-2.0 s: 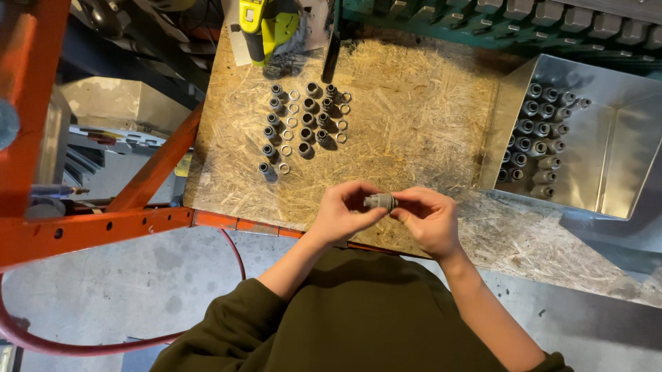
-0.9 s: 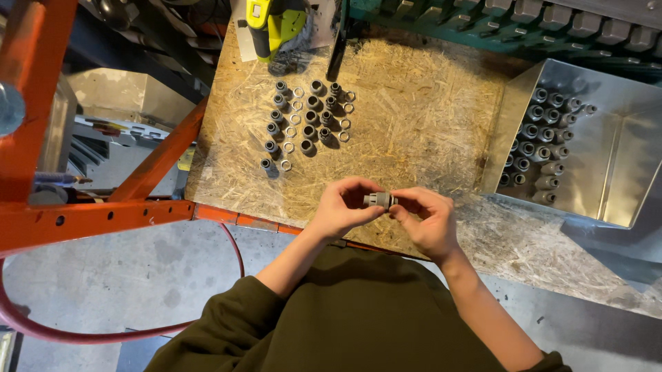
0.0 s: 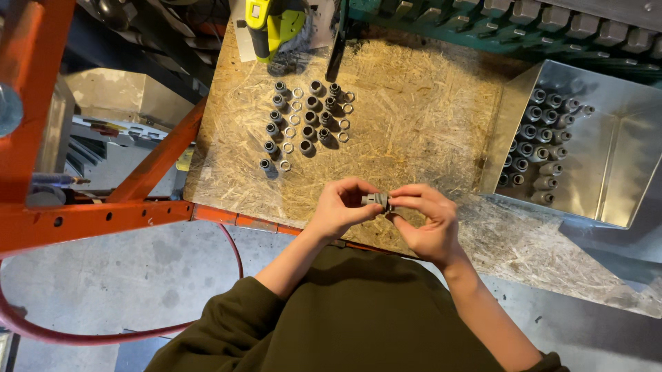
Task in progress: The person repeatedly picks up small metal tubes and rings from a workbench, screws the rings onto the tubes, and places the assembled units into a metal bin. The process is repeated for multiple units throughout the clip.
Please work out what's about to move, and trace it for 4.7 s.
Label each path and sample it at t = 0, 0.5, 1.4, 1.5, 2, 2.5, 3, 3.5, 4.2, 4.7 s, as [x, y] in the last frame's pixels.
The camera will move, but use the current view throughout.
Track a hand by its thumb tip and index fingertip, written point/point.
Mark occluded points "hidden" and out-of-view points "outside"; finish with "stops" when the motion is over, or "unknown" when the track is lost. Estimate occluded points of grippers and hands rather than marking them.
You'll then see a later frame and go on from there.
gray threaded connector body: [376, 200] [378, 202] [375, 204] [376, 206] [374, 207] [372, 206] [361, 204] [320, 156] [323, 150] [323, 150]
silver lock ring: [389, 205] [391, 204] [386, 207] [388, 207] [385, 208] [381, 206] [370, 204] [365, 189] [346, 157] [340, 153]
left hand: [381, 210]/[378, 194] [384, 217]/[380, 193] [381, 209]/[378, 198] [377, 202]/[376, 201] [377, 200]/[373, 204] [374, 198]/[372, 204] [361, 195]/[363, 203] [325, 167]/[321, 147] [327, 172]/[315, 146] [328, 208]/[326, 194]
right hand: [386, 211]/[388, 200] [385, 213]/[390, 199] [386, 213]/[385, 205] [386, 212]/[383, 203] [384, 213]/[381, 208] [382, 211]/[379, 206] [372, 210]/[369, 204] [363, 198]/[366, 183] [343, 166]/[352, 149] [340, 164]/[348, 150]

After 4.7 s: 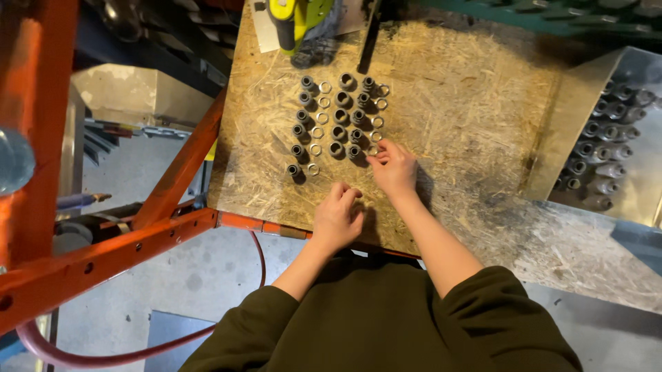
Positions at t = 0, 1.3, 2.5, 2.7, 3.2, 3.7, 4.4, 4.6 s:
gray threaded connector body: hidden [659, 96] [515, 239] [493, 246] [462, 253] [463, 253] [449, 246] [447, 242]
gray domed cap nut: hidden [652, 101] [501, 239] [479, 246] [449, 251] [450, 251] [435, 246] [433, 240]
silver lock ring: hidden hidden [486, 223] [470, 228] [450, 233] [454, 232] [443, 228] [442, 225]
left hand: [360, 212]/[359, 197] [447, 224]/[452, 215] [474, 236]/[477, 213] [463, 238]/[463, 217] [449, 254]/[443, 221] [444, 250]/[442, 221] [431, 219]/[418, 229] [431, 228]/[423, 217]
right hand: [370, 160]/[379, 144] [641, 116]/[653, 87] [466, 231]/[474, 207] [449, 231]/[460, 214] [438, 234]/[446, 222] [440, 237]/[448, 224] [432, 234]/[441, 219] [432, 230]/[440, 217]

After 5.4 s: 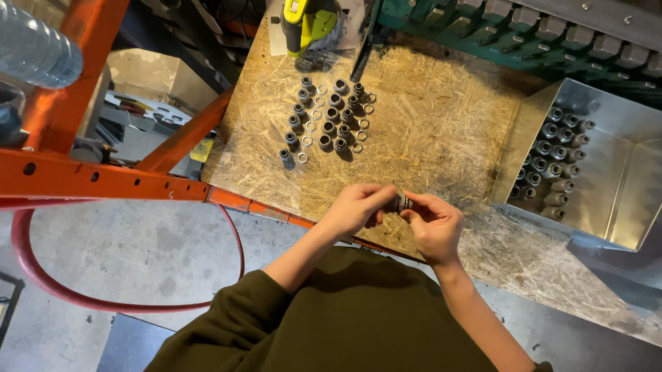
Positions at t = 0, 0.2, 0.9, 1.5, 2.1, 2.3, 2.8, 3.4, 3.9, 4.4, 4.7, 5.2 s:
gray threaded connector body: [403, 203] [404, 198] [407, 197] [404, 197] [404, 203] [403, 205] [399, 208] [385, 206] [395, 208] stops
gray domed cap nut: [392, 204] [393, 196] [394, 195] [392, 194] [319, 168] [321, 162] [323, 160] stops
silver lock ring: [408, 203] [409, 199] [411, 198] [409, 198] [415, 205] [414, 207] [409, 210] [394, 206] [401, 208] stops
left hand: [396, 194]/[387, 207] [396, 202]/[397, 189] [399, 210]/[398, 177] [401, 211]/[397, 180] [325, 178]/[322, 162] [325, 173]/[318, 160] [327, 171]/[319, 156] [388, 214]/[385, 194] [397, 204]/[390, 201] [393, 207]/[388, 196] stops
right hand: [400, 207]/[407, 195] [401, 205]/[408, 192] [401, 202]/[411, 189] [399, 203]/[410, 190] [406, 209]/[415, 197] [404, 213]/[414, 200] [400, 217]/[410, 202] [388, 209]/[391, 201] [396, 211]/[403, 200] [400, 206]/[404, 194] [399, 207]/[404, 193] [399, 209]/[402, 201]

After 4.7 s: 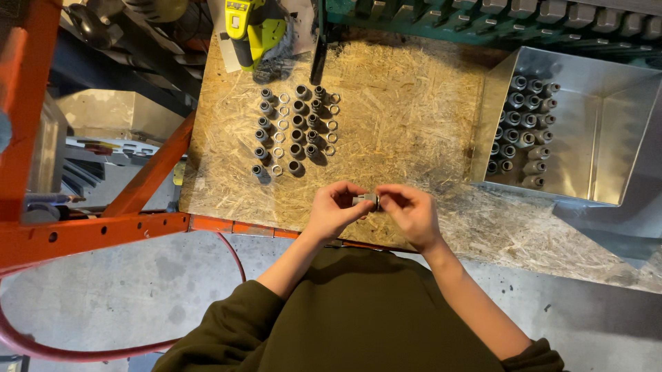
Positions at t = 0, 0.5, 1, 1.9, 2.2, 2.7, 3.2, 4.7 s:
gray threaded connector body: [365, 200] [366, 202] [366, 201] [370, 202] [365, 200] [368, 200] [369, 202] [315, 177]
left hand: [369, 205]/[364, 194] [371, 206]/[366, 196] [371, 204]/[367, 194] [369, 199]/[366, 196] [371, 201]/[368, 194] [370, 198]/[366, 194] [369, 196]/[367, 196] [319, 185]/[315, 165]

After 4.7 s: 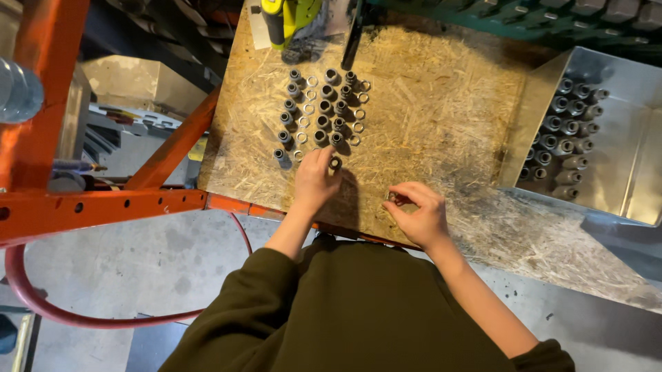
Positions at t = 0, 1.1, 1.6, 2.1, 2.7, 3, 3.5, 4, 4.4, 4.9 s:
silver lock ring: [392, 196] [347, 155] stops
gray threaded connector body: [571, 193] [571, 193] [571, 193] [571, 193] [571, 193] [583, 194] [605, 195] [460, 200] [418, 193] [406, 194]
gray domed cap nut: [561, 191] [561, 191] [561, 191] [561, 191] [561, 191] [571, 191] [590, 190] [445, 198] [404, 193] [395, 192]
left hand: [338, 172]/[337, 151] [319, 188]/[314, 168] [335, 213]/[335, 206] [388, 208]/[390, 201] [408, 205]/[410, 199] [410, 206]/[412, 199] [416, 202]/[420, 193] [451, 207]/[457, 180] [409, 205]/[406, 174] [402, 197]/[393, 195]
right hand: [386, 202]/[390, 189] [348, 164]/[352, 153] [363, 173]/[364, 163] [472, 198]/[478, 183] [572, 165]/[594, 160] [544, 184]/[596, 173] [581, 195]/[616, 186] [439, 212]/[453, 190] [412, 198]/[417, 185] [402, 198]/[406, 192]

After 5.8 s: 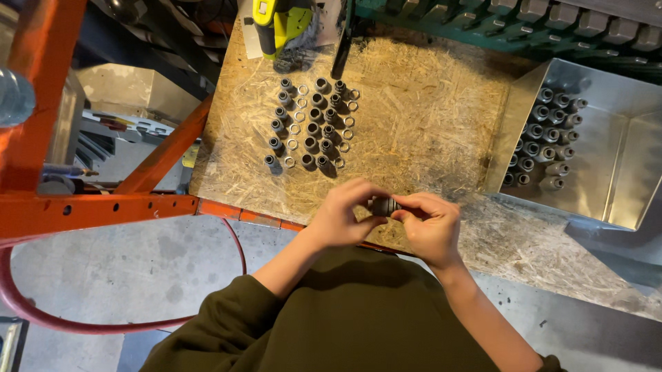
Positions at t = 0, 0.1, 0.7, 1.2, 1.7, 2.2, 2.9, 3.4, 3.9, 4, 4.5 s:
gray threaded connector body: [393, 207] [390, 207] [392, 206] [388, 205] [393, 198] [390, 198] [387, 198] [388, 196] [383, 207] [383, 206] [378, 207]
gray domed cap nut: [381, 207] [378, 205] [380, 207] [376, 205] [379, 197] [376, 197] [373, 196] [328, 191] [306, 177] stops
left hand: [386, 221]/[393, 193] [390, 217]/[383, 199] [384, 195]/[377, 207] [385, 196]/[377, 203] [387, 211]/[383, 184] [385, 214]/[381, 173] [374, 189]/[375, 193] [343, 193]/[331, 191] [316, 184]/[302, 176] [316, 184]/[302, 175] [330, 192]/[324, 176]

